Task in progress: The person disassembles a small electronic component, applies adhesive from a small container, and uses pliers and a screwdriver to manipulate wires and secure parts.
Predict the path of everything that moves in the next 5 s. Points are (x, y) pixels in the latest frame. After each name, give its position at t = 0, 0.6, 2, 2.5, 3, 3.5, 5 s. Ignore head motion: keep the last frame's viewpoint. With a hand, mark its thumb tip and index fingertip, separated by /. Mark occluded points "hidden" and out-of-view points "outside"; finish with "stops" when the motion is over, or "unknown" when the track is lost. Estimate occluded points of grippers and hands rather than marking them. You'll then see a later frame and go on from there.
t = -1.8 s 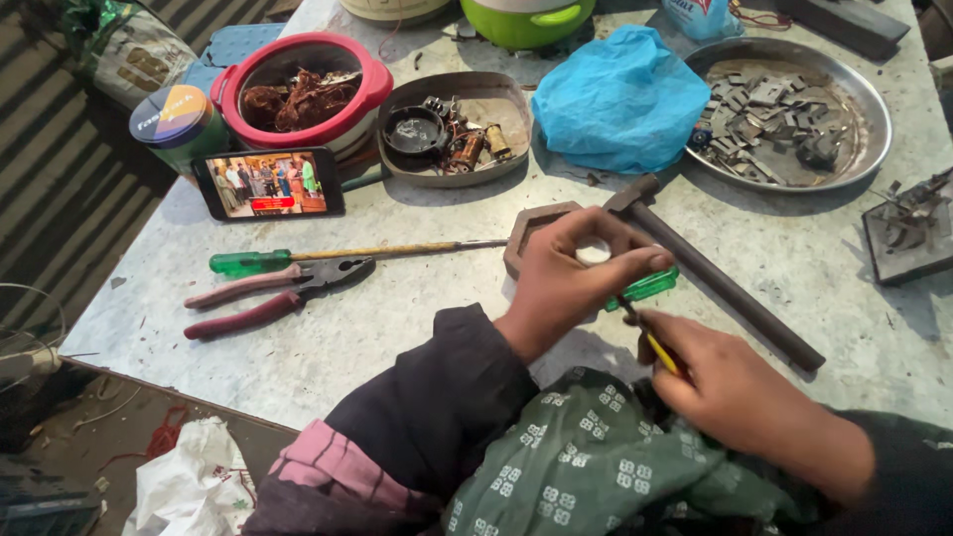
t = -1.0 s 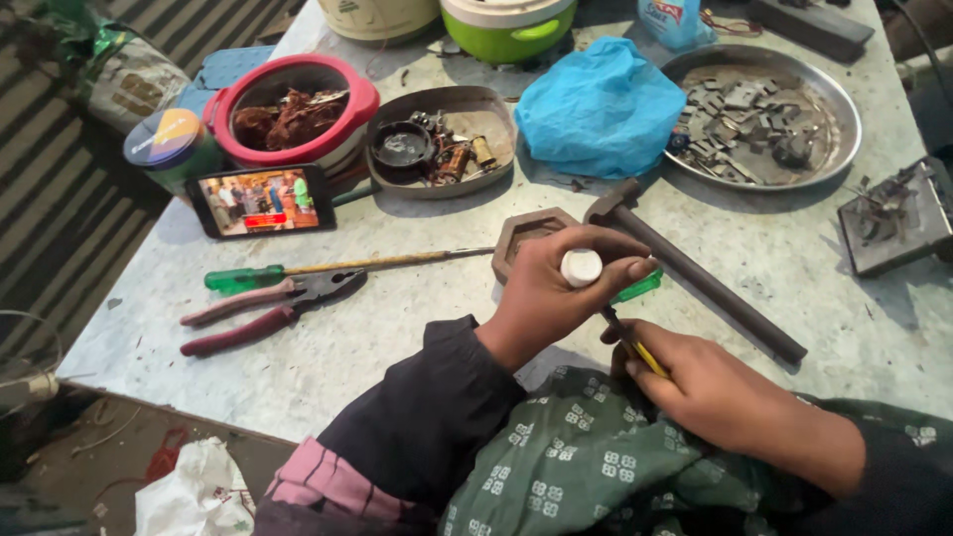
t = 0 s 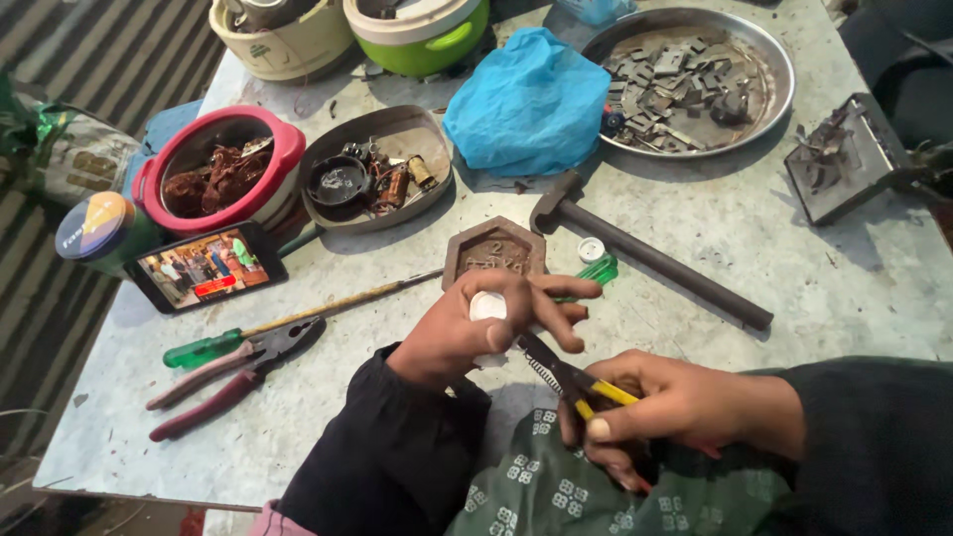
white cylindrical capacitor with wires: (488, 316) (498, 239) (499, 284) (505, 283) (500, 298) (532, 311) (566, 294)
yellow-handled cutting pliers: (578, 384) (598, 284) (580, 302) (602, 310) (606, 363) (610, 353) (653, 291)
left hand: (511, 333)/(520, 333) (534, 252)/(517, 213) (439, 245)/(498, 250) (554, 283)/(555, 252) (560, 331)/(525, 322) (578, 348)/(594, 306) (576, 323)/(581, 266)
right hand: (593, 429)/(577, 440) (612, 312)/(614, 263) (598, 325)/(603, 258) (600, 325)/(602, 278) (607, 401)/(582, 384) (589, 373)/(573, 370) (659, 314)/(656, 260)

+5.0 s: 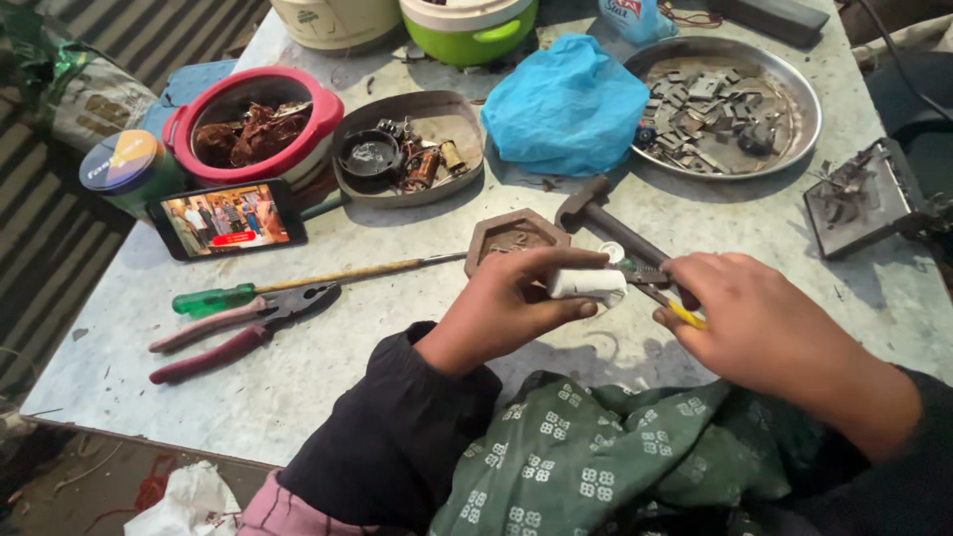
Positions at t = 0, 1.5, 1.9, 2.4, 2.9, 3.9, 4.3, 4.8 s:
white cylindrical capacitor with wires: (587, 284) (538, 241) (568, 260) (580, 264) (571, 276) (555, 294) (527, 351) (519, 297)
yellow-handled cutting pliers: (666, 295) (630, 312) (636, 318) (645, 310) (614, 335) (622, 340) (621, 356) (595, 302)
left hand: (593, 313)/(604, 260) (555, 268)/(548, 204) (578, 289)/(586, 235) (583, 299)/(601, 241) (578, 279)/(581, 246) (594, 295)/(587, 288) (577, 332)/(623, 303) (535, 250)/(550, 208)
right hand: (669, 317)/(672, 265) (628, 352)/(610, 344) (629, 350)/(611, 345) (626, 342)/(624, 331) (631, 361)/(621, 315) (621, 359)/(624, 323) (619, 381)/(620, 349) (605, 312)/(628, 305)

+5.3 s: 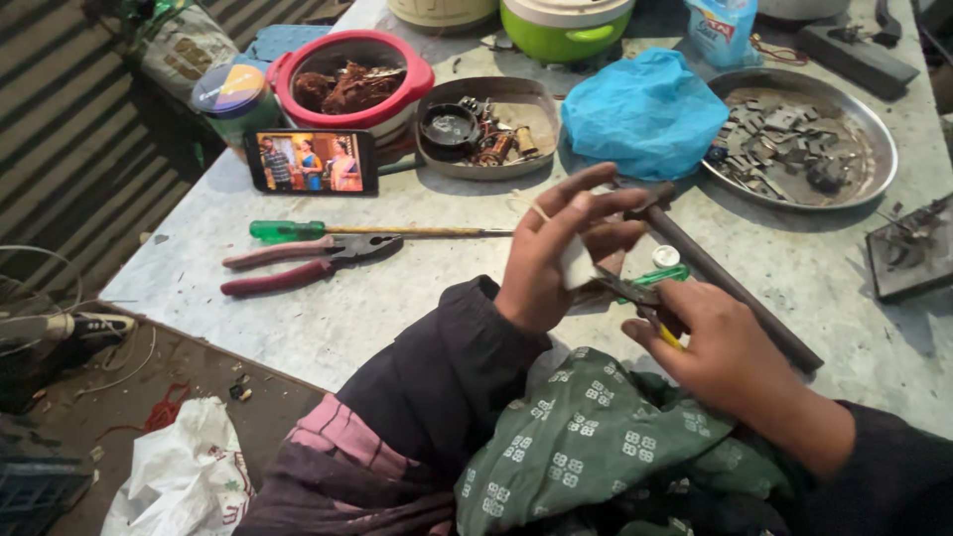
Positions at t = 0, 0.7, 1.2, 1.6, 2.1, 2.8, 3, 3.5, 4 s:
white cylindrical capacitor with wires: (575, 264) (589, 291) (569, 248) (614, 232) (630, 241) (635, 240) (635, 240) (635, 242) (628, 261)
yellow-handled cutting pliers: (649, 307) (629, 312) (672, 306) (711, 286) (714, 277) (714, 272) (721, 274) stops
left hand: (582, 199)/(609, 170) (577, 227)/(599, 204) (541, 190)/(591, 188) (626, 250)/(623, 208) (639, 270)/(645, 208) (621, 247)/(641, 203) (623, 250)/(637, 202) (645, 268)/(628, 199) (623, 275)/(639, 241)
right hand: (627, 325)/(659, 316) (610, 335)/(647, 327) (649, 338)/(691, 322) (686, 313)/(732, 297) (692, 299)/(742, 276) (698, 295)/(744, 274) (700, 293)/(749, 273) (704, 290)/(751, 273) (715, 302)/(757, 267)

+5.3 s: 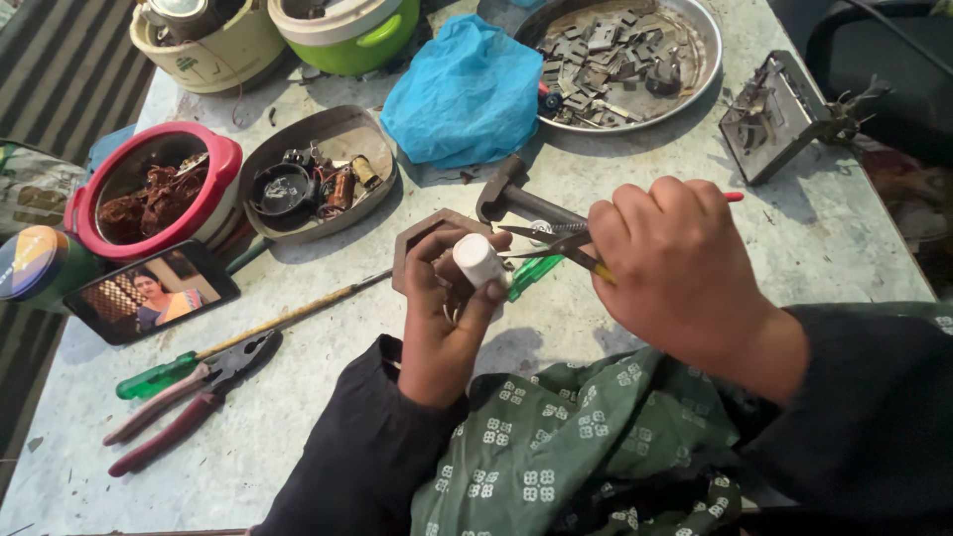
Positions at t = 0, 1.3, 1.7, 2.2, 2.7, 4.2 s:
white cylindrical capacitor with wires: (479, 262) (459, 271) (463, 286) (470, 284) (466, 265) (473, 272)
yellow-handled cutting pliers: (576, 246) (541, 267) (569, 303) (565, 304) (562, 265) (541, 271)
left hand: (498, 287)/(464, 237) (482, 275)/(442, 238) (466, 305)/(461, 259) (452, 292)/(469, 246) (454, 275)/(457, 235) (492, 286)/(485, 243)
right hand: (596, 262)/(608, 230) (568, 282)/(590, 271) (558, 340)/(608, 317) (554, 350)/(577, 327) (555, 293)/(578, 252) (549, 316)/(541, 231)

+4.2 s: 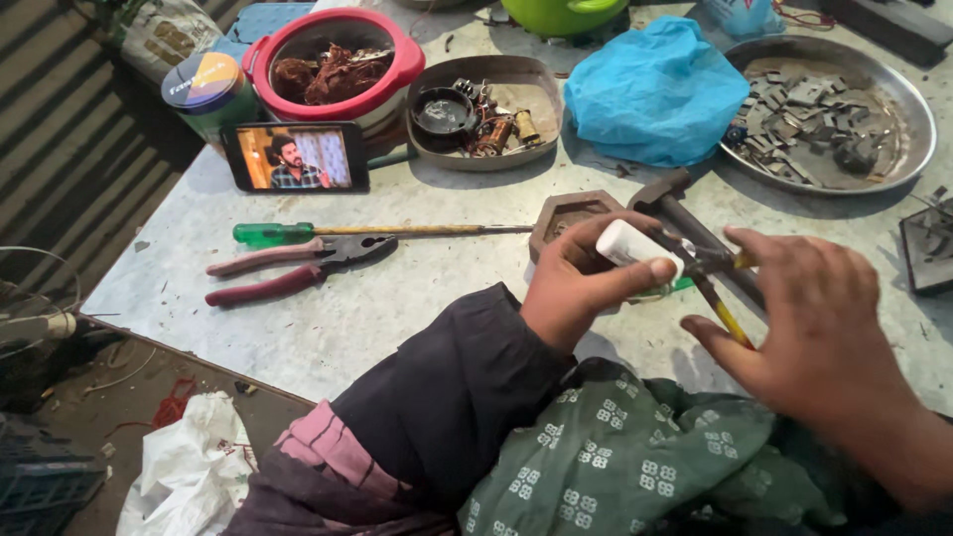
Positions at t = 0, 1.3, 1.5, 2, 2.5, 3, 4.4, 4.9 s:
white cylindrical capacitor with wires: (639, 253) (618, 264) (620, 260) (599, 276) (588, 291) (602, 279) (605, 315) (619, 276)
yellow-handled cutting pliers: (712, 278) (693, 332) (693, 322) (651, 310) (632, 351) (651, 306) (660, 398) (659, 302)
left hand: (659, 273)/(660, 231) (657, 302)/(653, 298) (655, 300)/(648, 281) (600, 203)/(626, 179) (619, 230)/(647, 226) (595, 201)/(633, 171) (645, 319)/(617, 324) (631, 242)/(657, 216)
right hand: (697, 325)/(736, 240) (698, 377)/(685, 351) (683, 354)/(696, 322) (657, 346)/(675, 319) (633, 397)/(620, 389) (645, 344)/(666, 320) (681, 452)/(660, 447) (664, 350)/(678, 307)

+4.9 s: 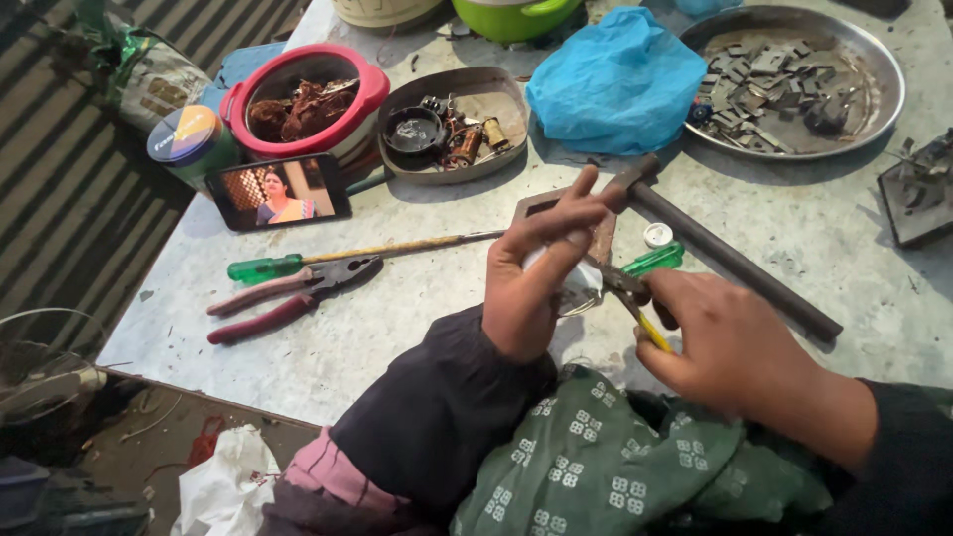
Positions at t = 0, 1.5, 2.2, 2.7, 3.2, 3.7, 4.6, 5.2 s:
white cylindrical capacitor with wires: (573, 278) (572, 291) (594, 247) (598, 267) (564, 224) (565, 228) (558, 230) (545, 232)
yellow-handled cutting pliers: (631, 296) (637, 346) (664, 307) (687, 322) (669, 290) (652, 325) (654, 304) (673, 252)
left hand: (580, 244)/(600, 216) (584, 256)/(615, 203) (592, 248)/(603, 237) (582, 254)/(623, 253) (538, 211)/(580, 214) (545, 214)/(579, 208) (534, 213)/(570, 219) (510, 199)/(559, 225)
right hand: (641, 343)/(651, 298) (643, 394)/(623, 385) (669, 349)/(658, 340) (717, 382)/(682, 389) (665, 342)/(630, 317) (656, 367)/(632, 363) (652, 335)/(661, 310) (676, 287)/(691, 247)

